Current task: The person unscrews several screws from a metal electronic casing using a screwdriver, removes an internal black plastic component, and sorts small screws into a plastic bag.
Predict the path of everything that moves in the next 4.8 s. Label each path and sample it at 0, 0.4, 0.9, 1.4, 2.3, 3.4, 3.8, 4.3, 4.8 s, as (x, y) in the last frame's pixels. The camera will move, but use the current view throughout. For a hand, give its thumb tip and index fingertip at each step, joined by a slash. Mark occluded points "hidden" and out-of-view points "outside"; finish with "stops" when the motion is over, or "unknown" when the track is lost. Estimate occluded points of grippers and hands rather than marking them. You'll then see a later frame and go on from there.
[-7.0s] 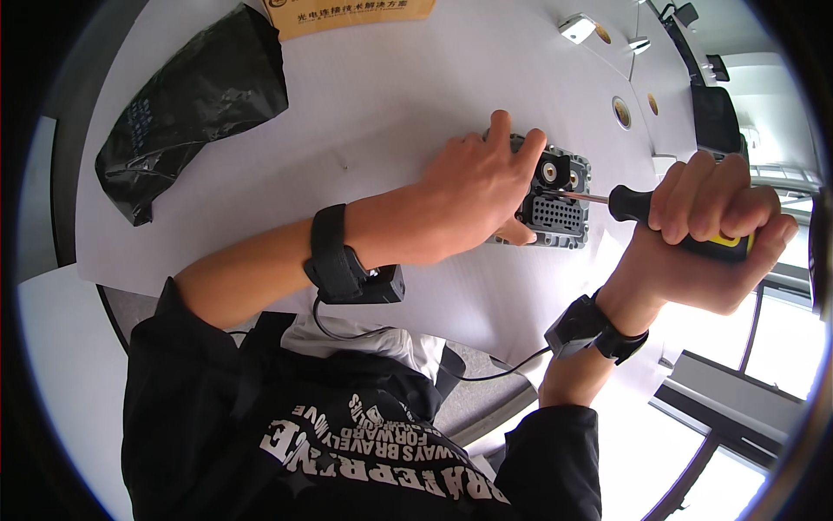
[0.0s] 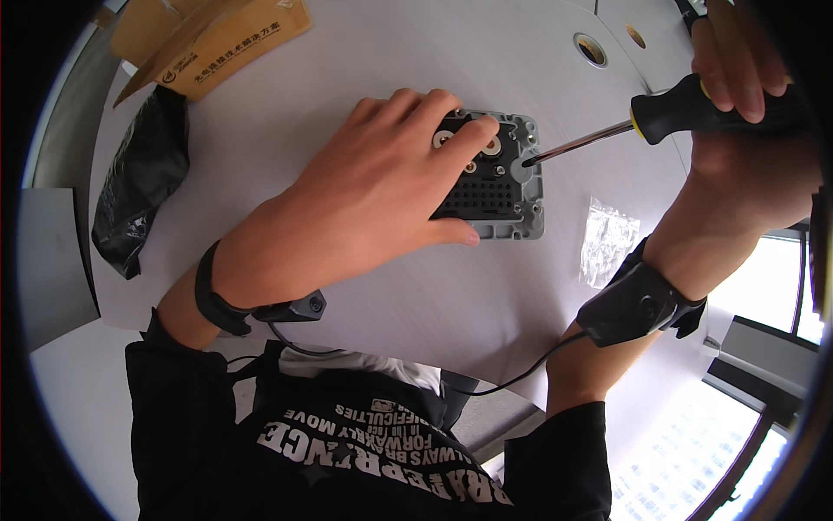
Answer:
black and yellow screwdriver: (664, 115) (637, 110) (626, 120) (604, 112) (658, 116) (647, 109) (644, 98) (663, 115) (658, 102)
gray metal casing with black insert: (474, 177) (474, 179) (475, 180) (474, 183) (441, 203) stops
left hand: (444, 221)/(488, 127) (451, 221)/(488, 129) (465, 225)/(485, 133) (473, 225)/(483, 130) (626, 167)/(616, 90) (622, 174)/(637, 103) (690, 202)/(682, 108) (653, 204)/(651, 112) (637, 154)/(623, 92)

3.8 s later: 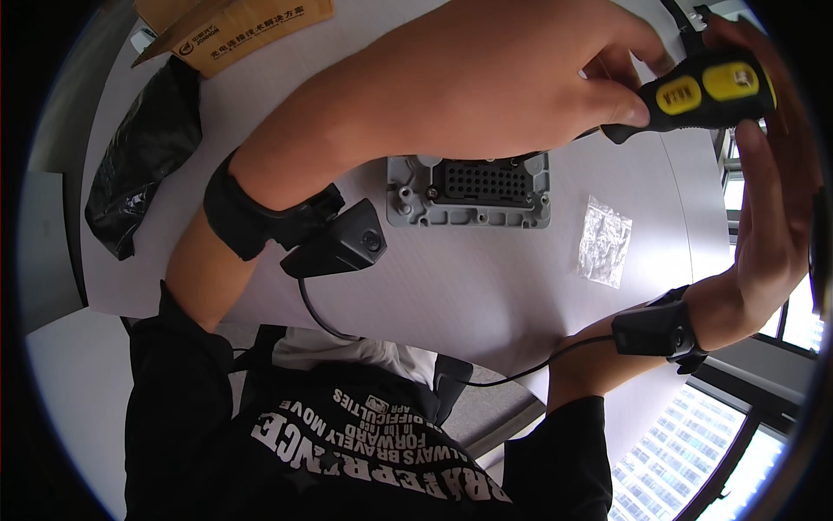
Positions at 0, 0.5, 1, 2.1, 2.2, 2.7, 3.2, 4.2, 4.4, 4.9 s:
black and yellow screwdriver: (657, 107) (672, 122) (667, 111) (664, 128) (666, 128) (666, 112) (666, 114) (680, 145) (670, 148) (672, 154)
left hand: (699, 187)/(691, 117) (668, 190)/(663, 118) (654, 151)/(641, 100) (664, 115)/(642, 73) (682, 129)/(672, 74) (637, 145)/(640, 114) (633, 153)/(638, 115) (646, 185)/(647, 140) (633, 197)/(633, 149) (634, 204)/(640, 141)
right hand: (728, 111)/(721, 45) (727, 118)/(721, 50) (730, 126)/(725, 54) (728, 133)/(726, 60) (729, 131)/(726, 59) (730, 137)/(727, 60) (725, 153)/(726, 48) (729, 178)/(740, 69) (722, 161)/(733, 64) (730, 139)/(725, 47)

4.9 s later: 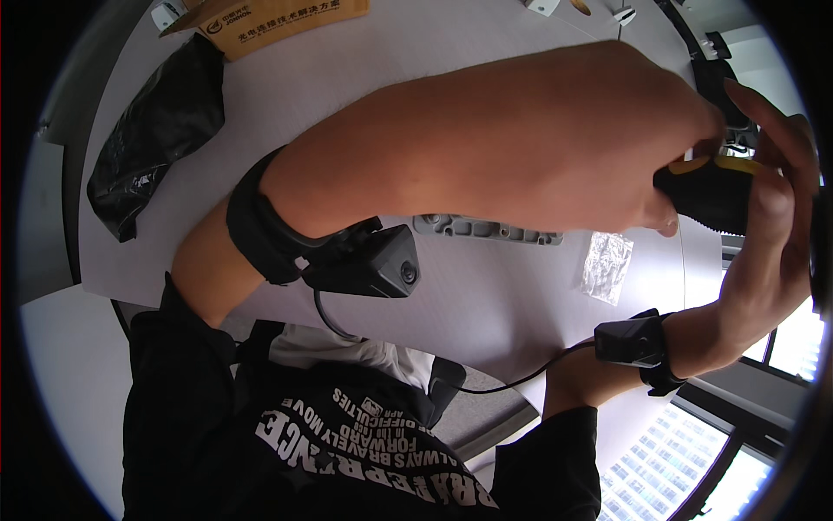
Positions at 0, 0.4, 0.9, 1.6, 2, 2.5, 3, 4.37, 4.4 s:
black and yellow screwdriver: (687, 188) (676, 176) (675, 181) (678, 168) (668, 159) (668, 159) (662, 187) (650, 181) (648, 177)
gray metal casing with black insert: (487, 228) (487, 228) (487, 228) (487, 228) (487, 228) (487, 228) (515, 185) stops
left hand: (651, 231)/(659, 173) (649, 212)/(659, 160) (652, 193)/(678, 146) (641, 211)/(656, 144) (640, 205)/(654, 144) (632, 195)/(646, 138) (479, 219)/(531, 122) stops
right hand: (740, 179)/(744, 92) (718, 158)/(723, 87) (732, 171)/(739, 111) (743, 226)/(747, 112) (712, 156)/(722, 99) (721, 177)/(732, 91) (777, 190)/(738, 192) (788, 283)/(737, 304) (793, 268)/(741, 288)

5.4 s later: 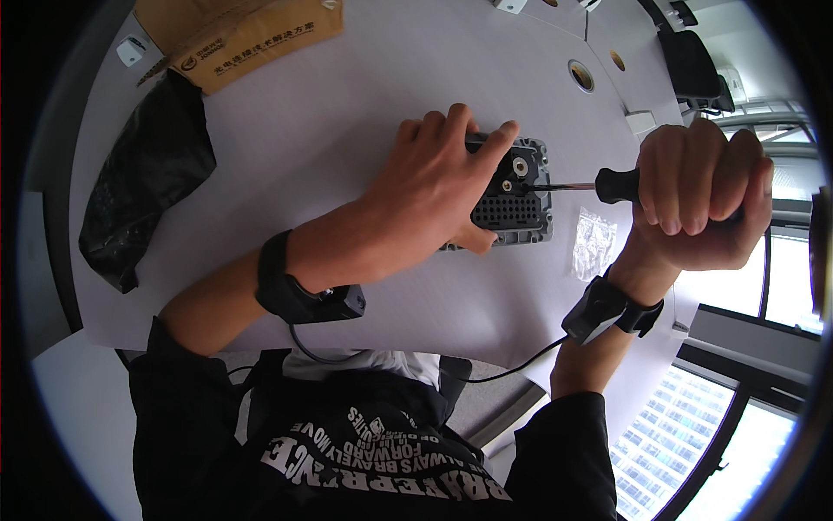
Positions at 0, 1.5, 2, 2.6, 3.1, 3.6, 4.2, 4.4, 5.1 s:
black and yellow screwdriver: (620, 186) (613, 171) (607, 165) (615, 192) (618, 193) (622, 196) (632, 159) (610, 178) (620, 174)
left hand: (473, 226)/(509, 128) (467, 229)/(502, 141) (478, 240)/(498, 132) (469, 232)/(494, 131) (471, 231)/(495, 131) (479, 230)/(490, 132) (485, 227)/(488, 131) stops
right hand: (769, 170)/(721, 217) (763, 209)/(725, 230) (755, 116)/(711, 156) (778, 176)/(732, 218) (775, 180)/(732, 219) (771, 196)/(728, 225) (749, 132)/(703, 97) (729, 164)/(672, 109) (779, 206)/(726, 223)

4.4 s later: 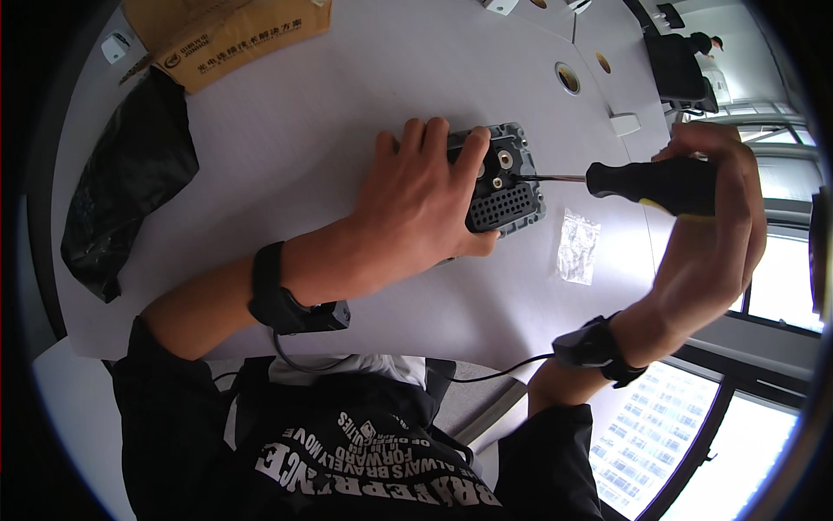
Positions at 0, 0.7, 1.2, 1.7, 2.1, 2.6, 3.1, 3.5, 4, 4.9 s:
black and yellow screwdriver: (617, 181) (623, 175) (624, 161) (617, 162) (617, 179) (617, 184) (627, 192) (620, 181) (621, 174) (609, 175)
right hand: (734, 175)/(681, 117) (777, 215)/(725, 229) (755, 147)/(720, 190) (753, 146)/(717, 184) (749, 183)/(717, 214) (748, 172)/(715, 212) (751, 189)/(707, 193) (757, 199)/(706, 119) (751, 143)/(724, 181) (751, 155)/(719, 180)

